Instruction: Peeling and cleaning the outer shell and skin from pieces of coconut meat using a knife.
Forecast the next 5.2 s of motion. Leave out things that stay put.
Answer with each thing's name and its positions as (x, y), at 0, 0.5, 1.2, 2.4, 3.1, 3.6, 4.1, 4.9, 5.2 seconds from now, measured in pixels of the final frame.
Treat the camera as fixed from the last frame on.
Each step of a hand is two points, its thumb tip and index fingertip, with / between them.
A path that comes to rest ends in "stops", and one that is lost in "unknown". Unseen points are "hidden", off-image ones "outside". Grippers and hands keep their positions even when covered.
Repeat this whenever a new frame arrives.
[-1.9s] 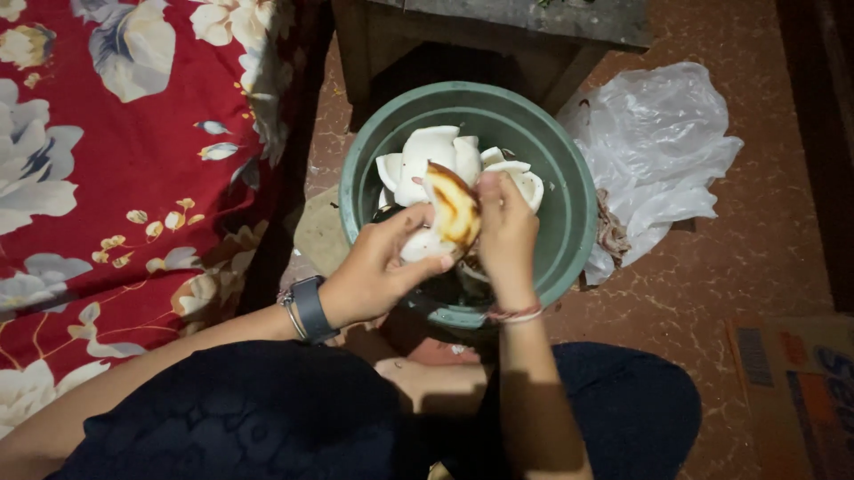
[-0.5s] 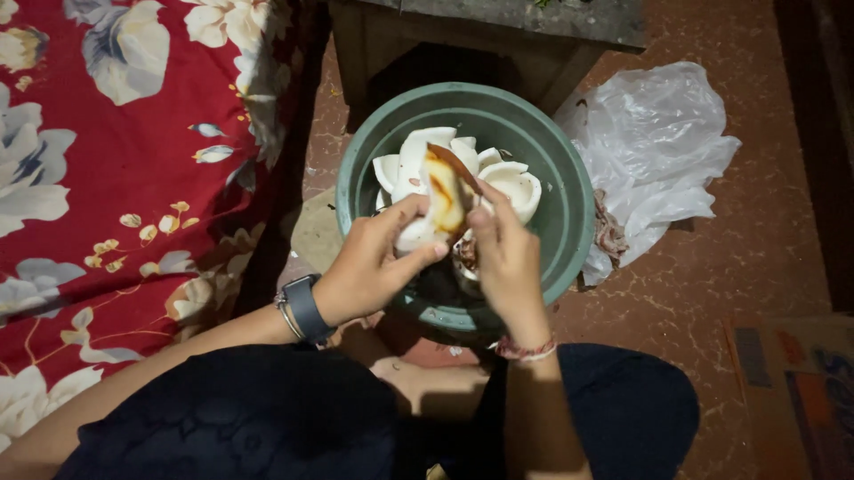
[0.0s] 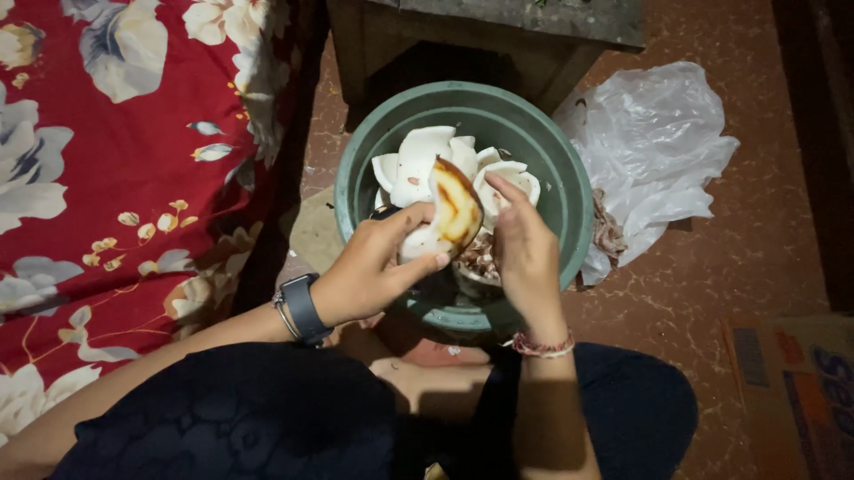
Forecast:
partly peeled coconut piece with brown skin: (447, 213) (449, 230) (456, 238) (418, 188) (420, 202) (420, 209) (423, 206) (425, 200) (416, 204)
small knife with dark blade: (453, 207) (448, 220) (475, 195) (430, 198) (455, 210) (419, 234) (419, 237) (430, 224) (436, 209)
left hand: (443, 258)/(446, 215) (449, 274)/(449, 244) (453, 283)/(457, 237) (419, 214)/(425, 182) (397, 197)/(424, 173) (393, 182)/(429, 190) (385, 174)/(428, 175) (395, 178)/(437, 178) (392, 182)/(432, 181)
right hand: (505, 205)/(490, 178) (461, 236)/(475, 183) (486, 208)/(485, 178) (442, 219)/(470, 168) (469, 226)/(484, 172) (418, 248)/(473, 183) (415, 256)/(478, 176) (438, 241)/(475, 177) (443, 229)/(467, 175)

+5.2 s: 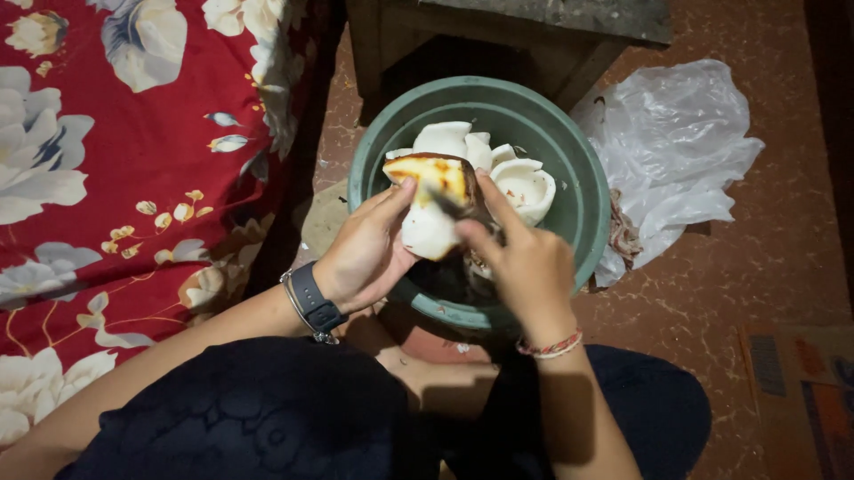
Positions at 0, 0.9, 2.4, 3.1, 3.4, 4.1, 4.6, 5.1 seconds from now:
partly peeled coconut piece with brown skin: (431, 203) (438, 213) (430, 215) (424, 207) (428, 210) (444, 224) (429, 213) (441, 213)
small knife with dark blade: (450, 208) (480, 219) (431, 210) (431, 188) (465, 150) (474, 154) (461, 176) (493, 202)
left hand: (407, 180)/(447, 180) (407, 177)/(451, 180) (418, 188)/(444, 198) (412, 189)/(438, 190) (424, 199)/(443, 193) (447, 239)/(456, 215) (437, 223)/(447, 194) (434, 222)/(450, 199)
right hand: (457, 229)/(482, 175) (496, 230)/(509, 180) (442, 229)/(482, 183) (445, 212)/(477, 168) (470, 172)/(473, 166) (485, 182)/(489, 180) (473, 193)/(475, 177) (503, 212)/(494, 172)

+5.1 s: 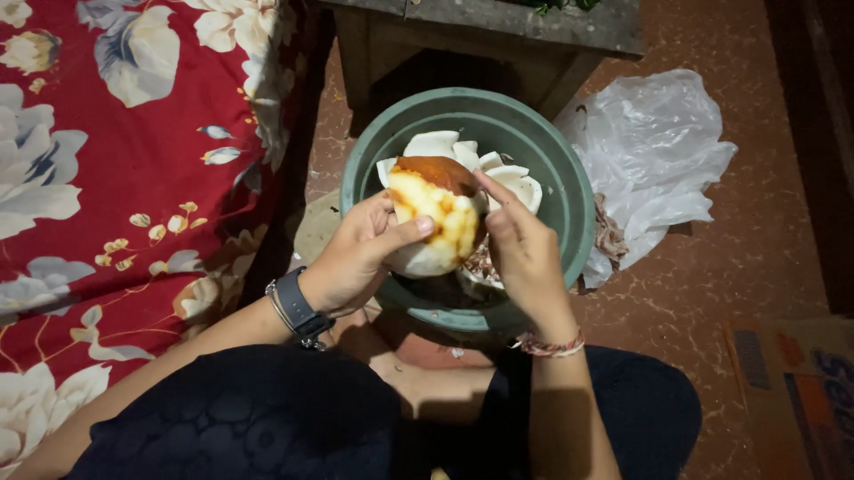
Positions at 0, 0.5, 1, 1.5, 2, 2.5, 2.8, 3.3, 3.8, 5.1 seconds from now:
partly peeled coconut piece with brown skin: (432, 215) (455, 220) (457, 206) (430, 215) (442, 236) (441, 242) (437, 240) (437, 243) (435, 251) (457, 276)
small knife with dark blade: (482, 203) (477, 261) (474, 300) (514, 193) (461, 249) (468, 240) (460, 246) (463, 252) (457, 237) (472, 208)
left hand: (426, 223)/(441, 201) (450, 266)/(460, 230) (438, 254)/(454, 231) (428, 232)/(437, 202) (436, 245)/(439, 212) (440, 253)/(443, 217) (438, 249)/(438, 204) (443, 264)/(445, 210) (443, 262)/(446, 217) (456, 281)/(456, 242)
right hand: (492, 211)/(482, 175) (499, 188)/(482, 193) (501, 212)/(475, 215) (529, 206)/(487, 204) (470, 259)/(490, 187) (483, 247)/(485, 199) (472, 258)/(486, 202) (481, 265)/(489, 210) (473, 248)/(478, 222) (486, 227)/(487, 223)

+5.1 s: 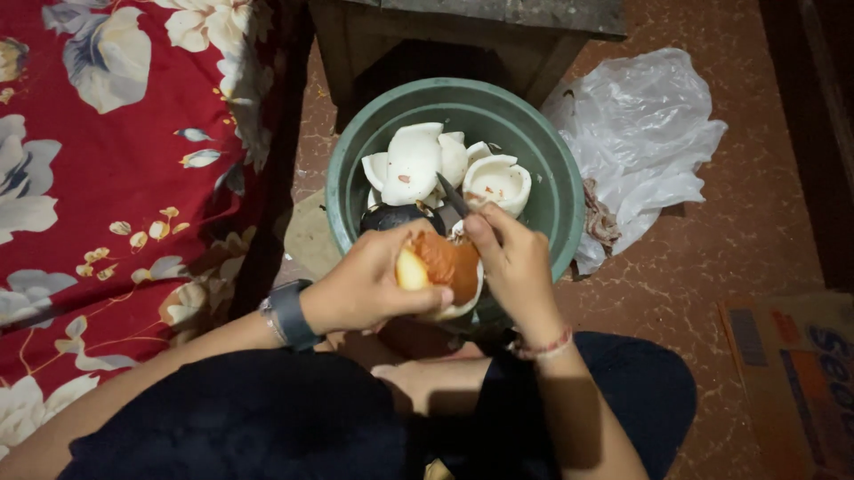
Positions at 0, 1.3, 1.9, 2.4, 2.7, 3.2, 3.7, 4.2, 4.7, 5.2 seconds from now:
partly peeled coconut piece with brown skin: (440, 269) (423, 251) (424, 249) (417, 244) (434, 259) (426, 236) (428, 240) (428, 255) (425, 244) (428, 251)
small knife with dark blade: (455, 200) (445, 237) (431, 189) (456, 224) (472, 203) (446, 263) (434, 279) (423, 235) (438, 269) (427, 243)
left hand: (439, 275)/(439, 235) (432, 271)/(432, 234) (436, 275)/(422, 234) (423, 257)/(427, 211) (436, 282)/(432, 250) (434, 288)/(441, 214) (435, 277)/(443, 219) (442, 302)/(447, 242) (434, 294)/(442, 224) (439, 286)/(445, 225)
right hand: (469, 219)/(472, 214) (463, 250)/(470, 216) (453, 206)/(443, 221) (470, 238)/(463, 209) (489, 216)/(467, 224) (461, 273)/(476, 195) (438, 298)/(463, 197) (428, 253)/(457, 223) (447, 281)/(462, 213) (438, 253)/(460, 222)

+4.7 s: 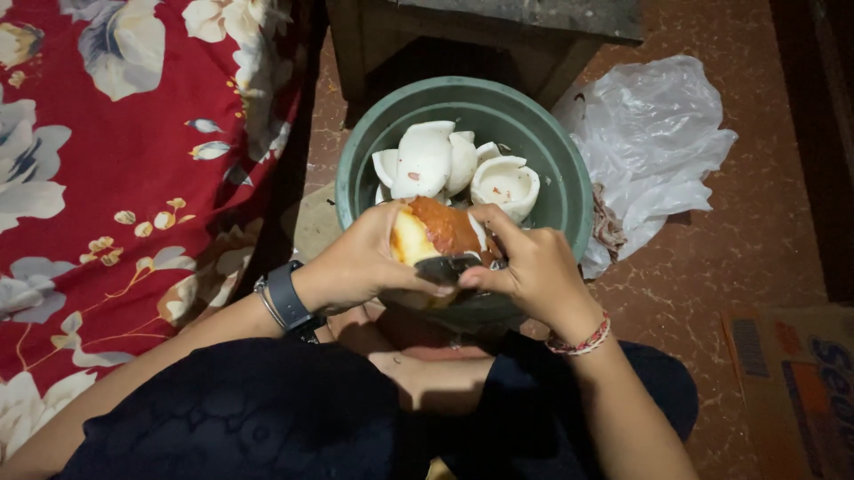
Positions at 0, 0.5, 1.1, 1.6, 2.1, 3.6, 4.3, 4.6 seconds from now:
partly peeled coconut piece with brown skin: (436, 243) (439, 250) (434, 251) (446, 254) (443, 261) (441, 243) (444, 251) (432, 238)
small knife with dark blade: (447, 268) (437, 242) (455, 261) (445, 247) (481, 233) (455, 225) (459, 206) (482, 190)
left hand: (444, 293)/(453, 224) (449, 286)/(456, 224) (442, 290)/(455, 231) (449, 299)/(463, 233) (446, 307)/(459, 244) (457, 285)/(449, 222) (451, 290)/(441, 232) (444, 278)/(428, 227)
right hand: (456, 281)/(472, 213) (448, 253)/(470, 222) (467, 274)/(474, 222) (463, 258)/(484, 237) (490, 243)/(484, 227) (471, 238)/(471, 207) (476, 211)/(470, 216) (491, 221)/(512, 192)

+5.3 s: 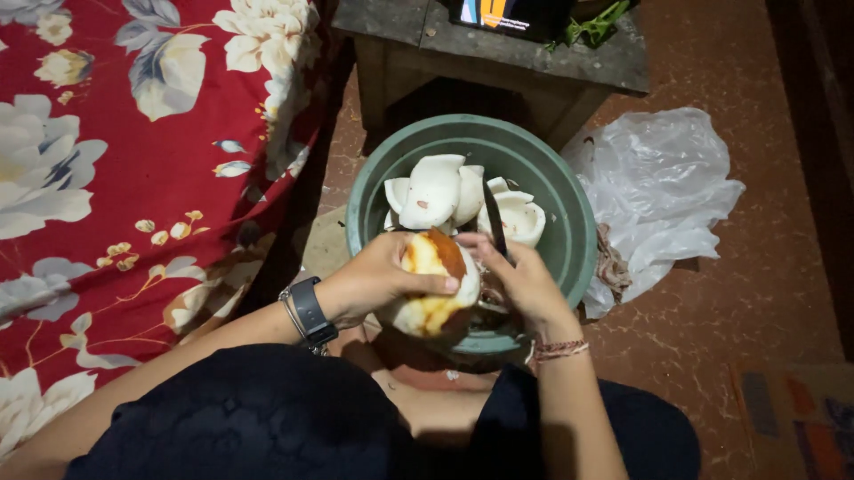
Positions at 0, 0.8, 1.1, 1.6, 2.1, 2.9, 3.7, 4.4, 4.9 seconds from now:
partly peeled coconut piece with brown skin: (431, 280) (434, 255) (437, 259) (439, 263) (443, 277) (438, 275) (440, 281) (438, 270) (442, 268)
small knife with dark blade: (494, 220) (466, 261) (447, 294) (441, 300) (458, 278) (453, 284) (453, 284) (442, 287) (438, 277)
left hand: (451, 289)/(457, 265) (452, 306)/(438, 248) (450, 313)/(437, 251) (450, 311)/(440, 256) (455, 330)/(446, 266) (451, 327)/(436, 270) (450, 333)/(444, 273) (451, 324)/(436, 263) (456, 321)/(436, 257)
right hand: (479, 244)/(461, 243) (487, 276)/(482, 234) (449, 308)/(475, 239) (440, 318)/(473, 243) (465, 292)/(480, 261) (467, 296)/(470, 261) (470, 297)/(475, 264) (459, 299)/(474, 256) (459, 291)/(474, 249)

